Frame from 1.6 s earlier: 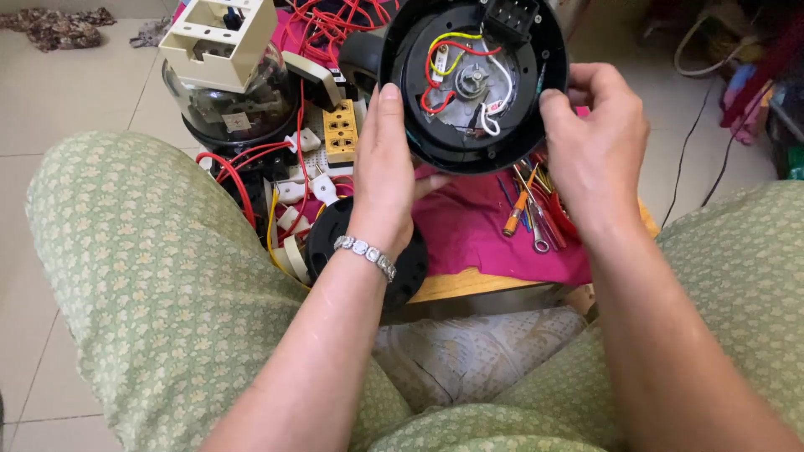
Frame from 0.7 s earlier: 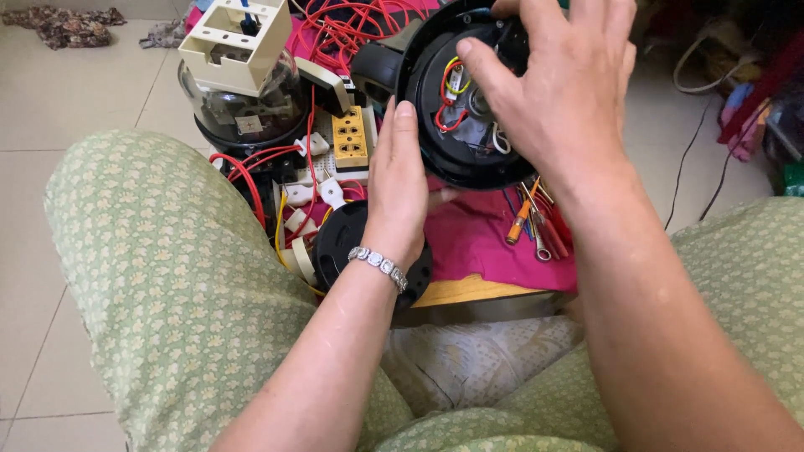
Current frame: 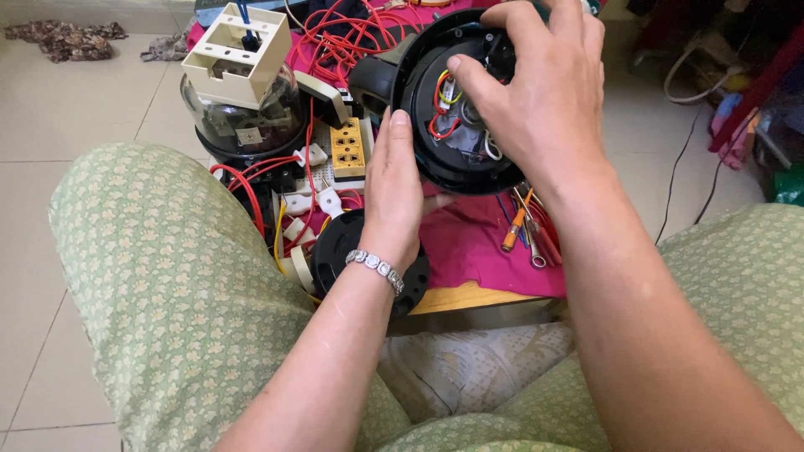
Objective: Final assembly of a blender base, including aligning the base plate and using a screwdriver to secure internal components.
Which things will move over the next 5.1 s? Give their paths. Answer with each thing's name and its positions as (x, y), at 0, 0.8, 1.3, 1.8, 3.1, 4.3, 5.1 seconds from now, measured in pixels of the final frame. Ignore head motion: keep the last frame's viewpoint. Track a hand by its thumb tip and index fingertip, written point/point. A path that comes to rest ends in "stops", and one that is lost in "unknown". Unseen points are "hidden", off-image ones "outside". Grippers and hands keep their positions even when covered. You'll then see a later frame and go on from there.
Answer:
glass blender jar with black base and handle: (460, 105) (452, 105) (456, 100) (459, 100) (476, 98) (476, 99) (463, 99)
round black base plate: (369, 264) (369, 264) (369, 264) (369, 264) (369, 264) (513, 292) (507, 98)
left hand: (396, 119)/(404, 102) (396, 117)/(407, 100) (398, 113)/(401, 103) (397, 114)/(401, 104) (401, 106)/(396, 84) (400, 107)/(405, 89) (398, 110)/(403, 93)
right hand: (461, 63)/(490, 22) (440, 53)/(467, 27) (471, 65)/outside (487, 82)/(508, 37) (472, 252)/(470, 244) (527, 272)/(540, 257) (540, 84)/(586, 71)

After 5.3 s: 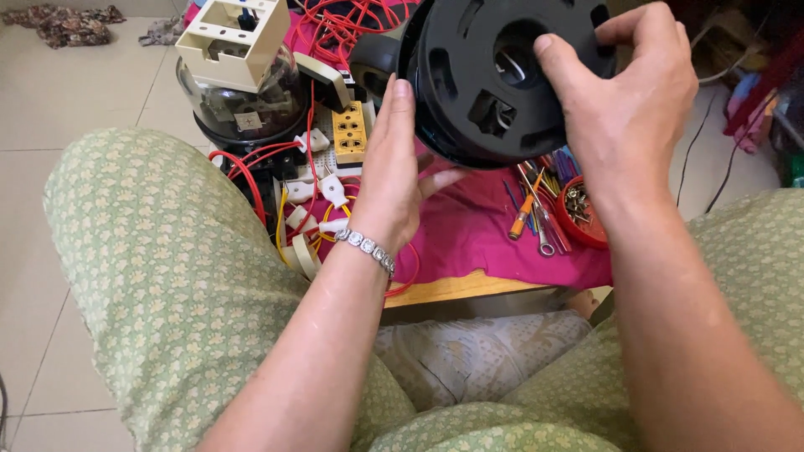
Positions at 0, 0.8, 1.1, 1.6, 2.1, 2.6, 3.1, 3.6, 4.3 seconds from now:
round black base plate: (518, 60) (507, 58) (509, 58) (509, 58) (522, 58) (509, 65) (512, 69) (554, 66) (581, 65)
right hand: (553, 44)/(604, 42) (538, 55)/(609, 3) (572, 45)/(601, 14) (587, 62)/(580, 30) (613, 51)/(604, 22) (601, 88)/(602, 90) (581, 121)/(576, 99) (622, 113)/(610, 95) (631, 120)/(613, 118)

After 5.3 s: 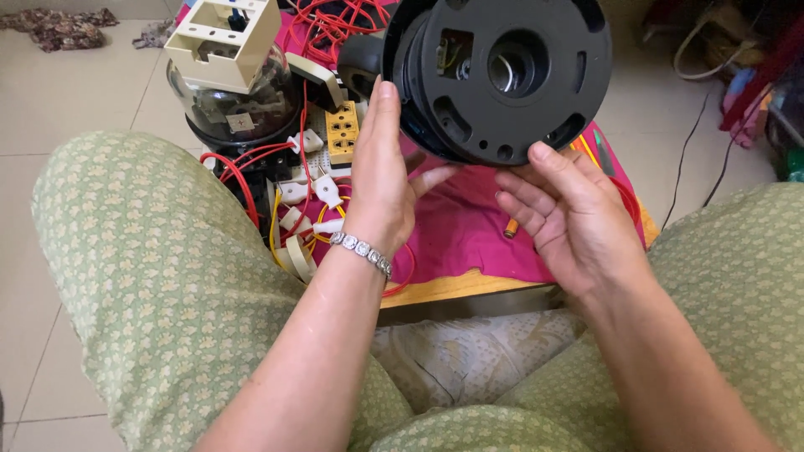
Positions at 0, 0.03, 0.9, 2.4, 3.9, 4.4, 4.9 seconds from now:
glass blender jar with black base and handle: (433, 78) (433, 78) (436, 74) (441, 74) (432, 76) (449, 74) (453, 74)
round black base plate: (516, 67) (516, 66) (543, 56) (498, 79) (517, 39) (483, 58) (489, 61)
right hand: (543, 152)/(534, 149) (544, 152)/(533, 148) (581, 139)/(574, 134) (526, 167)/(530, 110) (536, 121)/(492, 106) (499, 132)/(448, 148) (505, 136)/(460, 169)

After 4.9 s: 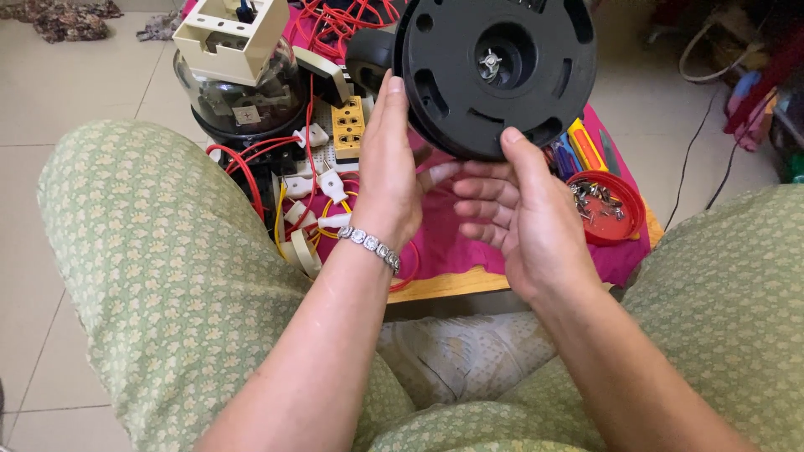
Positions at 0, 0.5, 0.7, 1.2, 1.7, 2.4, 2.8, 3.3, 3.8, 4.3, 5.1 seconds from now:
glass blender jar with black base and handle: (462, 73) (461, 70) (461, 69) (465, 68) (468, 70) (466, 68) (463, 71) (468, 72) (471, 79) (466, 109) (469, 106)
round black base plate: (500, 60) (496, 57) (494, 57) (492, 58) (494, 63) (487, 62) (485, 65) (485, 68) (488, 89) (474, 130) (496, 129)
left hand: (390, 87)/(403, 64) (388, 88)/(403, 66) (388, 86)/(403, 63) (384, 83)/(415, 69) (386, 85)/(413, 66) (370, 89)/(418, 75) (416, 92)/(412, 64) (424, 97)/(363, 40) (415, 98)/(395, 52) (428, 83)/(413, 53) (483, 140)/(410, 49)
right hand: (514, 136)/(467, 167) (504, 132)/(455, 167) (505, 133)/(458, 166) (499, 133)/(453, 169) (497, 142)/(569, 114) (491, 141)/(563, 51) (488, 145)/(559, 59) (557, 98)/(545, 65) (556, 120)/(551, 76) (540, 155)/(535, 111) (585, 104)/(548, 92)

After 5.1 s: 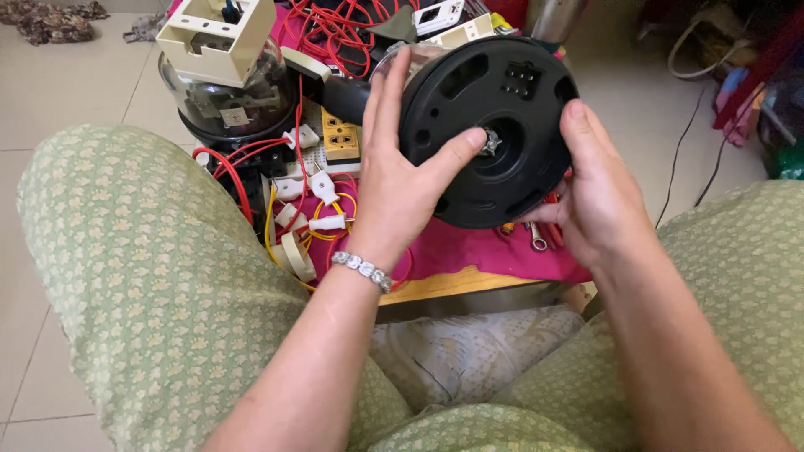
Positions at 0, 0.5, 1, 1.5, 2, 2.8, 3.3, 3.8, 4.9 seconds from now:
glass blender jar with black base and handle: (462, 110) (459, 93) (496, 89) (498, 92) (495, 92) (487, 110) (474, 116) (461, 123) (445, 120)
round black base plate: (490, 133) (470, 100) (516, 97) (513, 99) (511, 99) (504, 119) (486, 124) (472, 140) (470, 143)
left hand: (477, 144)/(403, 54) (443, 96)/(391, 52) (468, 146)/(413, 84) (494, 179)/(410, 90) (494, 172)/(411, 90) (495, 167)/(398, 87) (435, 112)/(397, 86) (439, 148)/(371, 86) (452, 174)/(384, 108)
right hand: (578, 108)/(541, 96) (500, 163)/(494, 126) (542, 158)/(530, 128) (538, 167)/(525, 135) (526, 181)/(522, 143) (563, 161)/(530, 144) (546, 166)/(521, 142) (537, 169)/(517, 140) (625, 210)/(626, 214)

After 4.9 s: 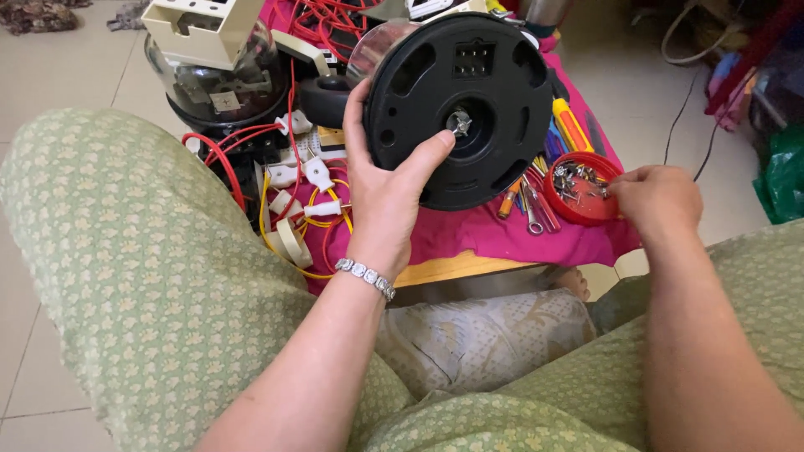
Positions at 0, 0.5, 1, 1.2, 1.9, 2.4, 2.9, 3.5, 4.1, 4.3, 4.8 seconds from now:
round black base plate: (461, 114) (455, 119) (457, 122) (456, 123) (466, 139) (473, 154) (464, 158) (465, 186) (474, 185) stops
left hand: (442, 146)/(371, 79) (440, 150)/(368, 84) (440, 151)/(368, 85) (439, 151)/(368, 85) (448, 170)/(375, 103) (453, 185)/(385, 114) (448, 175)/(378, 113) (456, 204)/(388, 124) (500, 202)/(503, 191) (482, 210)/(495, 219) (510, 217)/(503, 217)
right hand: (620, 188)/(621, 192) (592, 191)/(604, 200) (598, 197)/(600, 195) (603, 180)/(604, 178) (520, 138)/(499, 141) (508, 137)/(495, 140) (492, 124)/(486, 128) (515, 132)/(513, 135) (555, 204)/(562, 185) (509, 237)/(511, 225) (542, 193)/(539, 187)

